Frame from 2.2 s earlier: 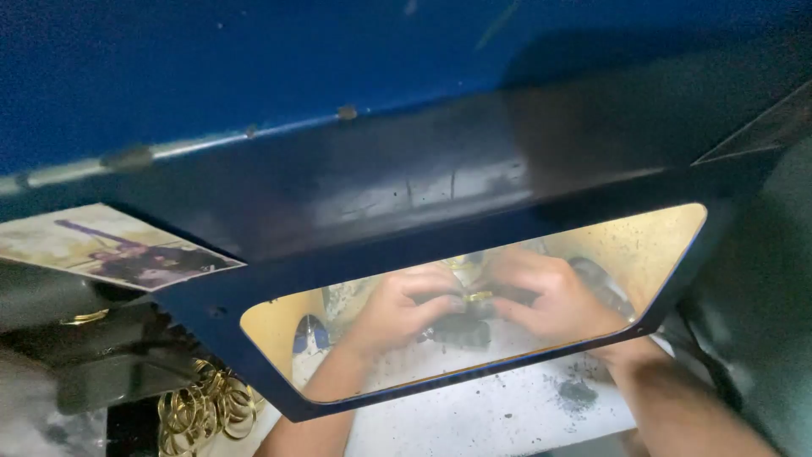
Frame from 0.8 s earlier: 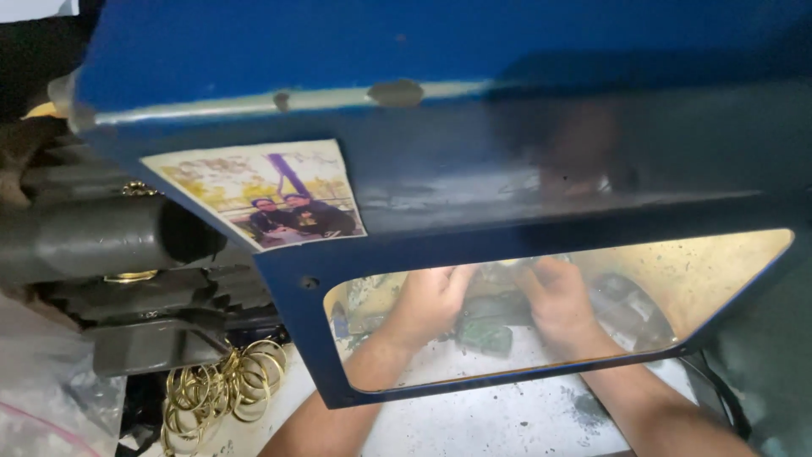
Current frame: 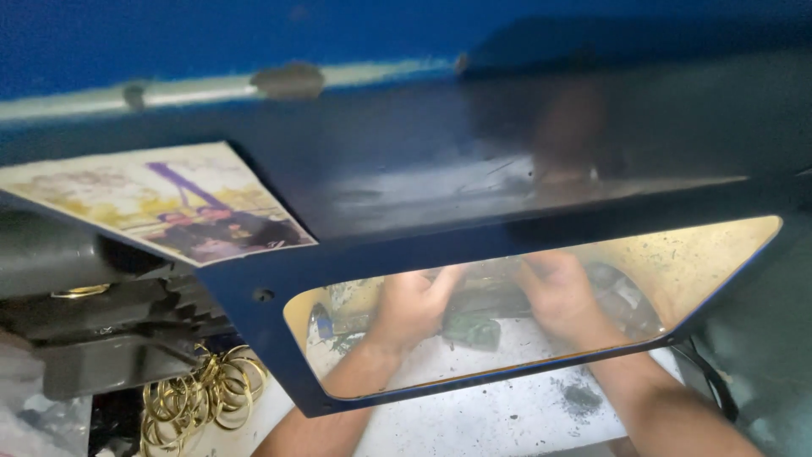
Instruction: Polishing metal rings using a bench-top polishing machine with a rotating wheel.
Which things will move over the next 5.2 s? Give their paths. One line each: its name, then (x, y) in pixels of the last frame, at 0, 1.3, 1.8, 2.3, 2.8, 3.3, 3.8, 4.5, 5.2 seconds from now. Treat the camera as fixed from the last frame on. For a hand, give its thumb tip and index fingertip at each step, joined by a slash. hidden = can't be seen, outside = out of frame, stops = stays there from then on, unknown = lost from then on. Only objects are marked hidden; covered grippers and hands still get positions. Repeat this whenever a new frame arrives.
gold metal bangle: hidden (455, 271) (469, 265) (481, 260) (477, 258) (488, 284) (487, 281) (495, 278) (482, 279)
green polishing compound block: (472, 333) (470, 286) (483, 339) stops
left hand: (460, 268)/(460, 250) (446, 262)/(441, 238) (450, 277)/(447, 256) (457, 263)/(461, 250) (451, 263)/(461, 248) (476, 272)/(483, 265) (469, 268)/(479, 264) (474, 270)/(469, 293) (468, 275)/(457, 301)
right hand: (510, 270)/(496, 263) (468, 284)/(468, 281) (486, 319)/(486, 276) (502, 271)/(490, 260) (504, 266)/(497, 274) (486, 320)/(478, 296) (477, 309)/(473, 289) (491, 295)/(479, 289) (482, 301)/(472, 292)

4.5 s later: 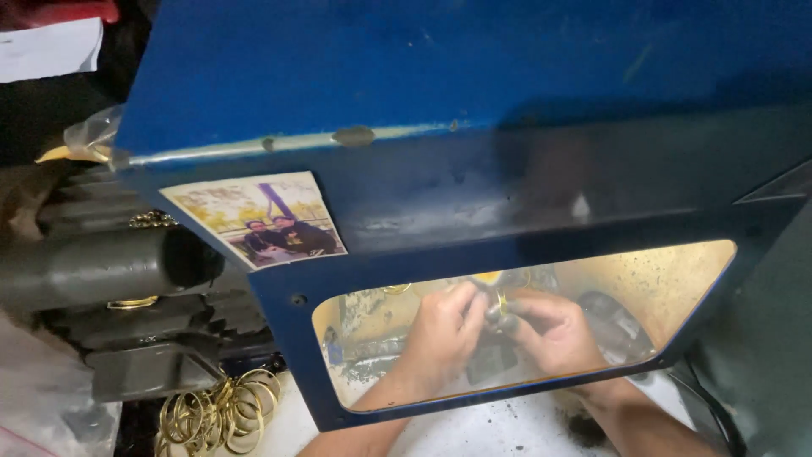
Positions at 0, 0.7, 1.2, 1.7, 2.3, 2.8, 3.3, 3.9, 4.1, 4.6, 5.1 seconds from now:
gold metal bangle: (500, 303) (488, 305) (498, 305) (496, 301) (493, 302) (490, 299) (499, 350) (487, 380) (485, 380) (489, 377) (490, 376)
left hand: (480, 296)/(476, 319) (475, 302)/(464, 327) (483, 306)/(472, 333) (481, 306)/(481, 327) (479, 309)/(483, 327) (476, 307)/(473, 327) (486, 334)/(487, 330) (481, 391)/(491, 374) (479, 399)/(492, 377) (459, 397)/(507, 370) (464, 402)/(508, 370)
right hand: (496, 319)/(486, 314) (488, 324)/(478, 316) (496, 322)/(486, 318) (492, 311)/(489, 303) (492, 307)/(490, 317) (491, 302)/(488, 313) (512, 374)/(523, 379) (502, 396)/(518, 409) (516, 378)/(514, 412) (512, 387)/(536, 387) (513, 390)/(527, 391)

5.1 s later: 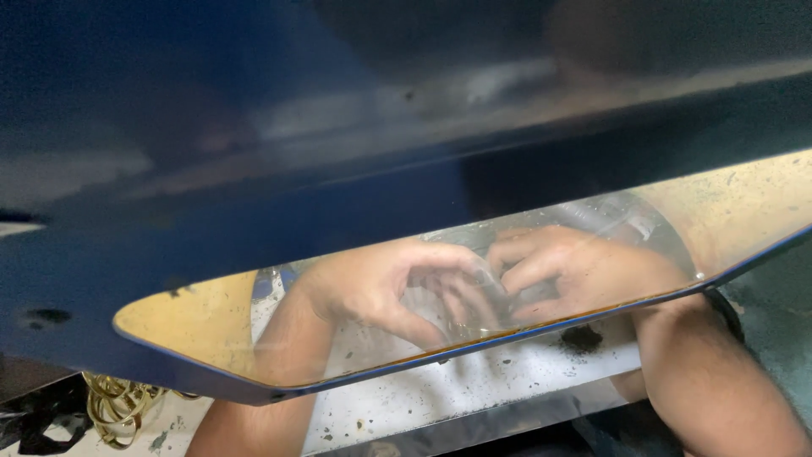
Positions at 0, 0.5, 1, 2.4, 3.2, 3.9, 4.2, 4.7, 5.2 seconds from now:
gold metal bangle: (480, 308) (458, 320) (471, 315) (479, 196) (478, 199) (474, 222) (472, 222) (471, 194) (479, 216)
left hand: (448, 356)/(504, 307) (450, 336)/(474, 303) (453, 329)/(458, 311) (450, 203)/(442, 172) (448, 231)/(456, 199) (451, 229)/(456, 189) (442, 242)/(446, 204) (437, 218)/(451, 195) (456, 228)/(457, 191)
right hand: (507, 318)/(523, 317) (492, 315)/(471, 265) (509, 322)/(481, 280) (514, 203)/(518, 188) (516, 203)/(507, 195) (513, 227)/(505, 222) (511, 226)/(499, 218) (513, 201)/(510, 210) (503, 218)/(496, 214)

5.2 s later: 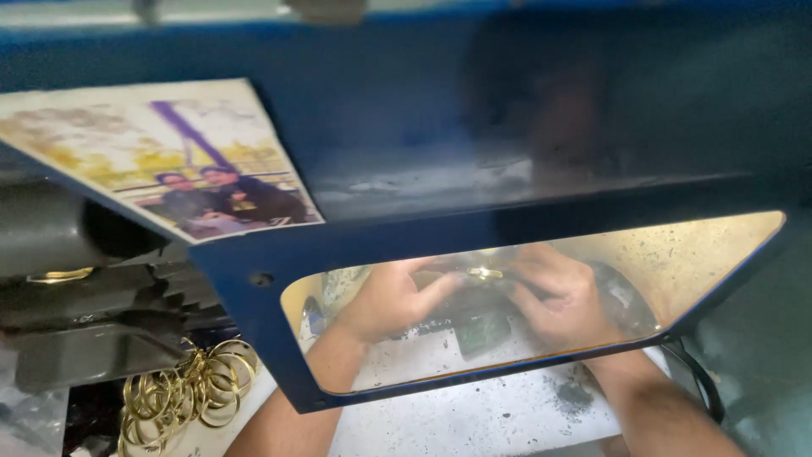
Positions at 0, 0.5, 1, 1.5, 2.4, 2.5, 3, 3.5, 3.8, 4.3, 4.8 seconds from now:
gold metal bangle: (482, 273) (476, 258) (487, 264) (482, 277) (429, 264) (427, 263) (423, 260) (426, 260) (453, 270) (460, 271) (481, 259)
green polishing compound block: (485, 334) (485, 334) (485, 334) (485, 334) (485, 334) (480, 335) (476, 274) (479, 332) (482, 341) stops
left hand: (464, 281)/(465, 253) (463, 283)/(459, 253) (447, 278)/(441, 243) (441, 288)/(433, 244) (437, 271)/(435, 249) (432, 269)/(425, 279) (422, 270)/(418, 250) (420, 268)/(414, 253) (443, 287)/(435, 248) (448, 286)/(441, 254) (455, 283)/(447, 260)
right hand: (502, 276)/(496, 272) (509, 267)/(503, 272) (515, 276)/(504, 268) (501, 287)/(491, 280) (473, 366)/(454, 310) (475, 354)/(466, 330) (468, 278)/(488, 276) (484, 347)/(468, 302) (474, 306)/(489, 272) (466, 302)/(466, 280) (495, 269)/(494, 263)

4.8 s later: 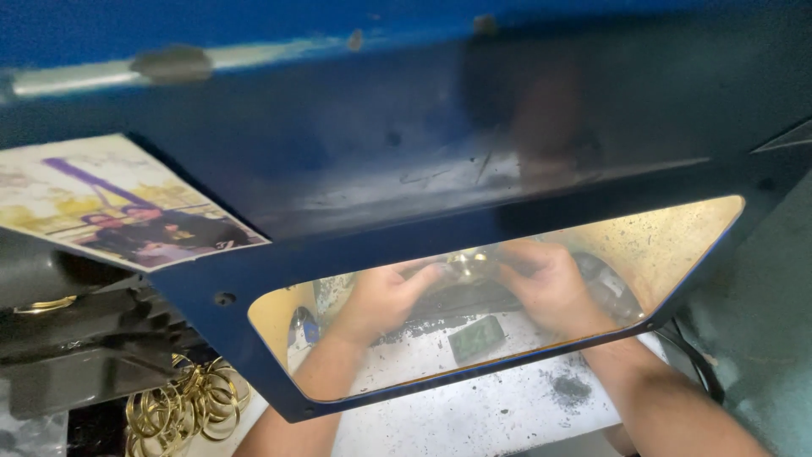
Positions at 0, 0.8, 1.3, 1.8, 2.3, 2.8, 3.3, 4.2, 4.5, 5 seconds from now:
gold metal bangle: (469, 258) (464, 252) (476, 252) (469, 251) (471, 277) (466, 250) (470, 256) (456, 352) (456, 362) (459, 359)
left hand: (444, 284)/(437, 261) (436, 260)/(431, 256) (450, 253)/(452, 242) (434, 251)/(447, 247) (449, 281)/(457, 280) (438, 257)/(449, 247) (442, 259)/(451, 244) (451, 347)/(460, 329) (447, 362)/(465, 340) (450, 355)/(469, 331)
right hand: (484, 267)/(482, 261) (481, 264)/(479, 272) (494, 269)/(479, 263) (490, 261)/(482, 259) (484, 286)/(475, 281) (486, 266)/(473, 267) (498, 269)/(488, 265) (469, 375)/(470, 385) (469, 387)/(467, 392) (468, 391)/(482, 391)

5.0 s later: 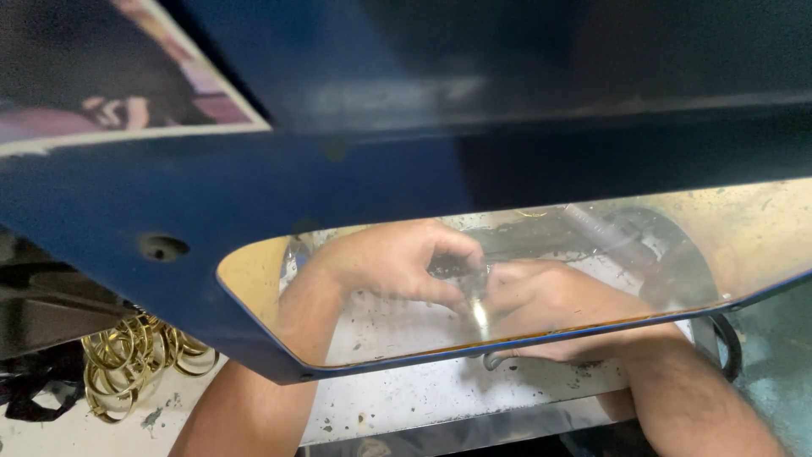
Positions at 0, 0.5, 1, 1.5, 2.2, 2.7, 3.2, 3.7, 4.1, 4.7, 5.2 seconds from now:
gold metal bangle: (480, 316) (505, 240) (512, 221) (509, 219) (515, 224) (512, 215) (507, 237) (507, 222) (503, 201) (494, 198) (507, 239)
left hand: (471, 311)/(495, 286) (495, 237)/(485, 190) (509, 204)/(489, 190) (501, 193)/(476, 159) (500, 203)/(468, 166) (496, 207)/(473, 162) (477, 240)/(475, 183) (480, 235)/(479, 185) (497, 233)/(495, 185) (489, 214)/(485, 180) (495, 247)/(495, 219)
right hand: (488, 352)/(501, 352) (507, 274)/(504, 260) (508, 243)/(501, 243) (507, 220)/(501, 226) (507, 234)/(494, 242) (504, 224)/(494, 234) (537, 257)/(518, 259) (539, 230)/(526, 220) (530, 203)/(521, 211) (529, 205)/(526, 221) (536, 243)/(530, 238)

